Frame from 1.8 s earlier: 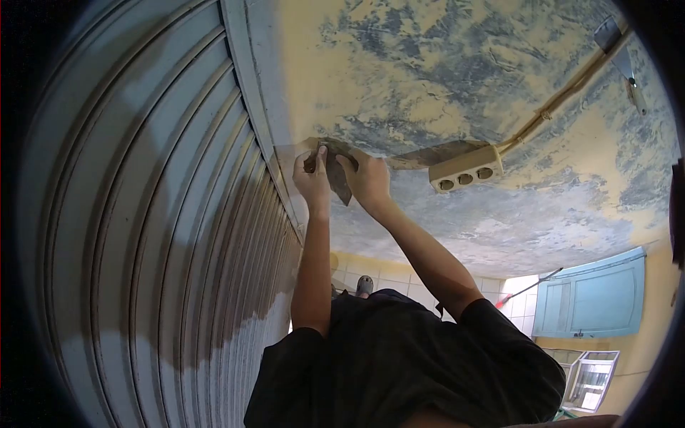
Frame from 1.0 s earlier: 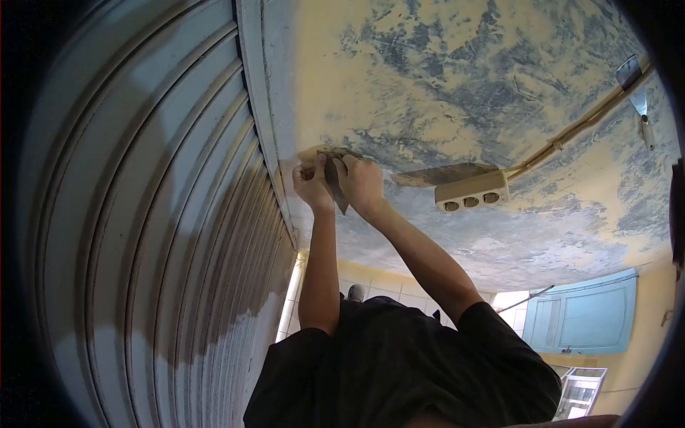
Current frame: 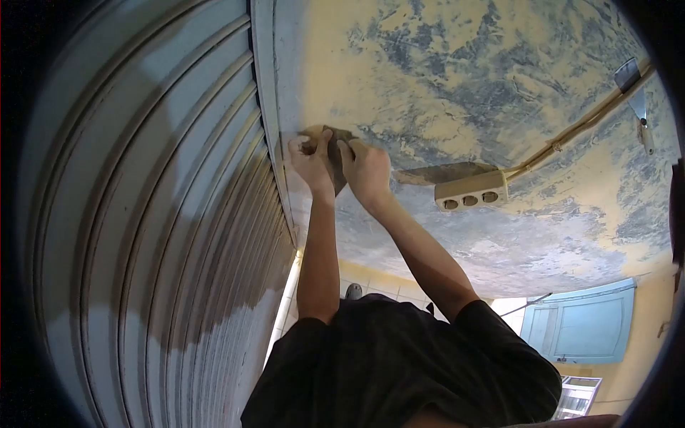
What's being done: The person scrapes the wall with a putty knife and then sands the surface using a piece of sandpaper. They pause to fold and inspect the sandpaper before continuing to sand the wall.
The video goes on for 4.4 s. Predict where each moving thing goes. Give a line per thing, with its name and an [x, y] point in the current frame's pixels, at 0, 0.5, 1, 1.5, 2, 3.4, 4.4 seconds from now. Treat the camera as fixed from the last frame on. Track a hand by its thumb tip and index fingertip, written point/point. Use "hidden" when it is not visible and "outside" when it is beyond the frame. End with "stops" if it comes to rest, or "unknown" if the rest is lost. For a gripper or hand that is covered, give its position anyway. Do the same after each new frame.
dark sandpaper sheet: [337, 159] [335, 160] [339, 159] [335, 163] [332, 171] [337, 160] [349, 136]
left hand: [327, 135]/[311, 142] [327, 138]/[310, 145] [327, 138]/[314, 148] [325, 141]/[313, 150] [323, 150]/[313, 161] [329, 132]/[315, 146] [335, 107]/[323, 121]
right hand: [340, 145]/[350, 156] [340, 147]/[348, 155] [343, 146]/[351, 155] [343, 149]/[350, 158] [338, 157]/[346, 166] [346, 143]/[352, 150] [359, 120]/[364, 122]

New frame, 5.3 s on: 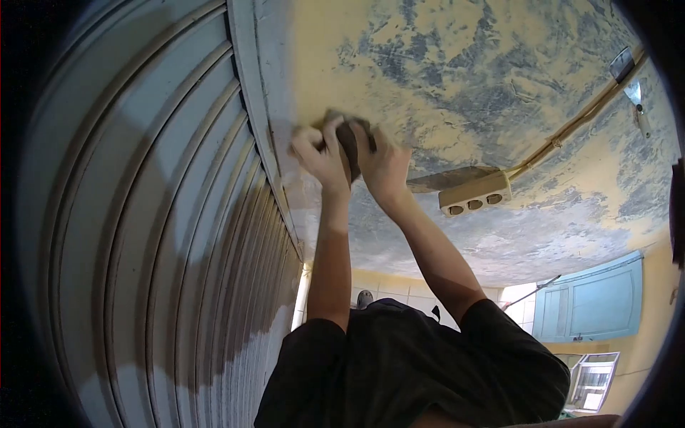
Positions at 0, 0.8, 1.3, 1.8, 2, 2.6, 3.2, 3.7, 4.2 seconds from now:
left hand: [330, 117]/[316, 135] [325, 107]/[312, 123] [337, 103]/[316, 116] [334, 112]/[315, 126] [330, 107]/[311, 122] [339, 121]/[321, 134] [338, 114]/[316, 126] [337, 121]/[318, 134] [337, 117]/[323, 128]
right hand: [356, 128]/[365, 137] [355, 113]/[362, 122] [362, 110]/[371, 124] [358, 122]/[367, 134] [355, 120]/[367, 134] [367, 130]/[371, 138] [360, 119]/[370, 130] [361, 130]/[369, 140] [366, 125]/[376, 138]

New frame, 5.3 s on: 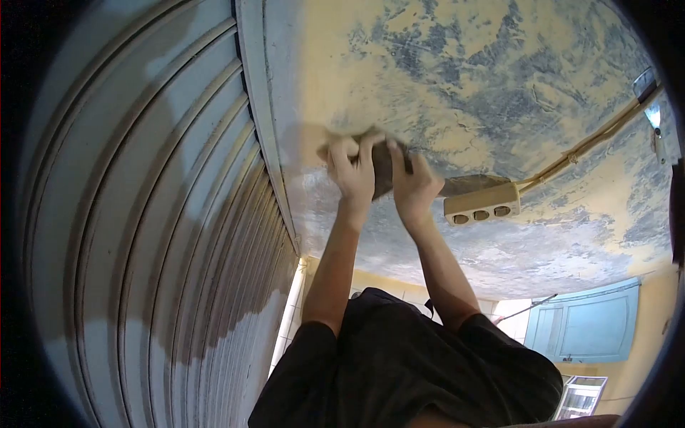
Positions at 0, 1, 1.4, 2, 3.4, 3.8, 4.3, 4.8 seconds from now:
dark sandpaper sheet: [381, 163] [371, 142] [366, 79] [396, 58] outside outside outside outside
left hand: [370, 128]/[357, 142] [356, 105]/[338, 119] [351, 40]/[324, 56] [383, 7]/[354, 21] outside outside unknown
right hand: [394, 142]/[403, 158] [384, 120]/[393, 139] [384, 52]/[401, 81] [420, 23]/[434, 56] outside outside outside outside

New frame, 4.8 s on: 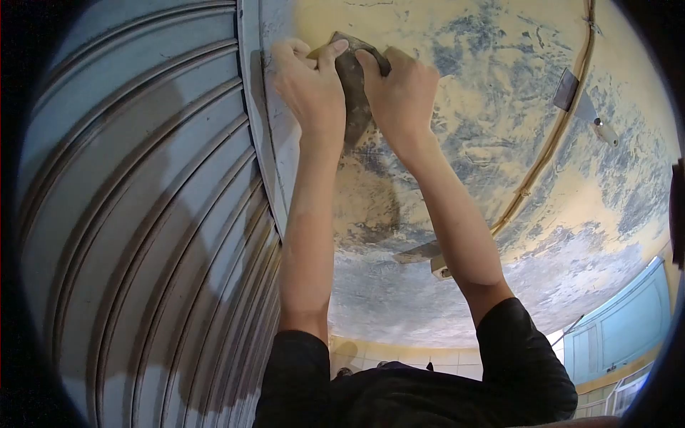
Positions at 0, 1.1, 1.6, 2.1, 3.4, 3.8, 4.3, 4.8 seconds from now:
dark sandpaper sheet: [353, 86] [355, 112] [349, 114] [343, 119] [374, 178] [390, 174] [406, 334] [426, 343]
left hand: [342, 55]/[311, 58] [342, 81]/[314, 89] [331, 85]/[307, 93] [329, 88]/[299, 103] [363, 138]/[347, 152] [384, 139]/[362, 150] [394, 318]/[382, 316] [420, 350]/[416, 346]
right hand: [368, 62]/[383, 81] [366, 92]/[382, 112] [360, 93]/[374, 111] [351, 95]/[368, 113] [390, 151]/[397, 161] [403, 151]/[414, 169] [412, 333]/[419, 330] [437, 346]/[443, 338]

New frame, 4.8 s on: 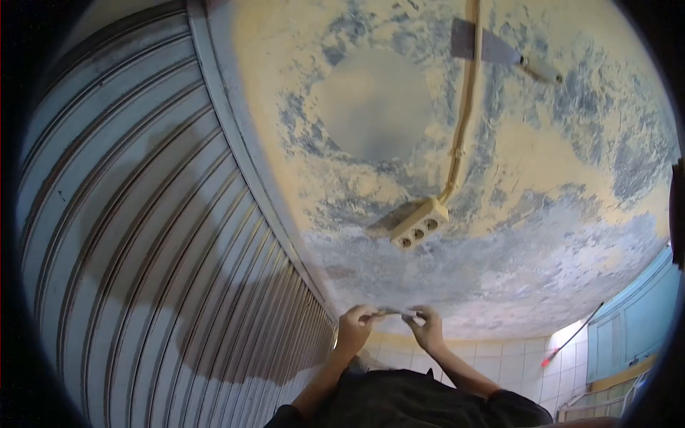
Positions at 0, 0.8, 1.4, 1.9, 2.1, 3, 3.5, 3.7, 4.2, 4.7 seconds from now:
dark sandpaper sheet: [390, 312] [368, 291] [355, 293] [351, 293] [348, 294] [341, 295] [331, 301] [347, 302] [346, 317] [345, 315]
left hand: [379, 317]/[375, 313] [356, 319]/[359, 316] [328, 304]/[323, 293] [333, 302]/[333, 306] [333, 301]/[332, 303] [328, 302]/[333, 300] [331, 308]/[337, 310] [318, 302]/[330, 306] [328, 311]/[337, 312] [335, 311]/[341, 302]
right hand: [403, 318]/[411, 310] [400, 311]/[405, 290] [382, 293]/[382, 287] [375, 289]/[379, 280] [368, 293]/[373, 287] [334, 316]/[350, 282] [333, 307]/[329, 295] [339, 319]/[325, 308] [321, 342]/[321, 319] [333, 330]/[336, 310]

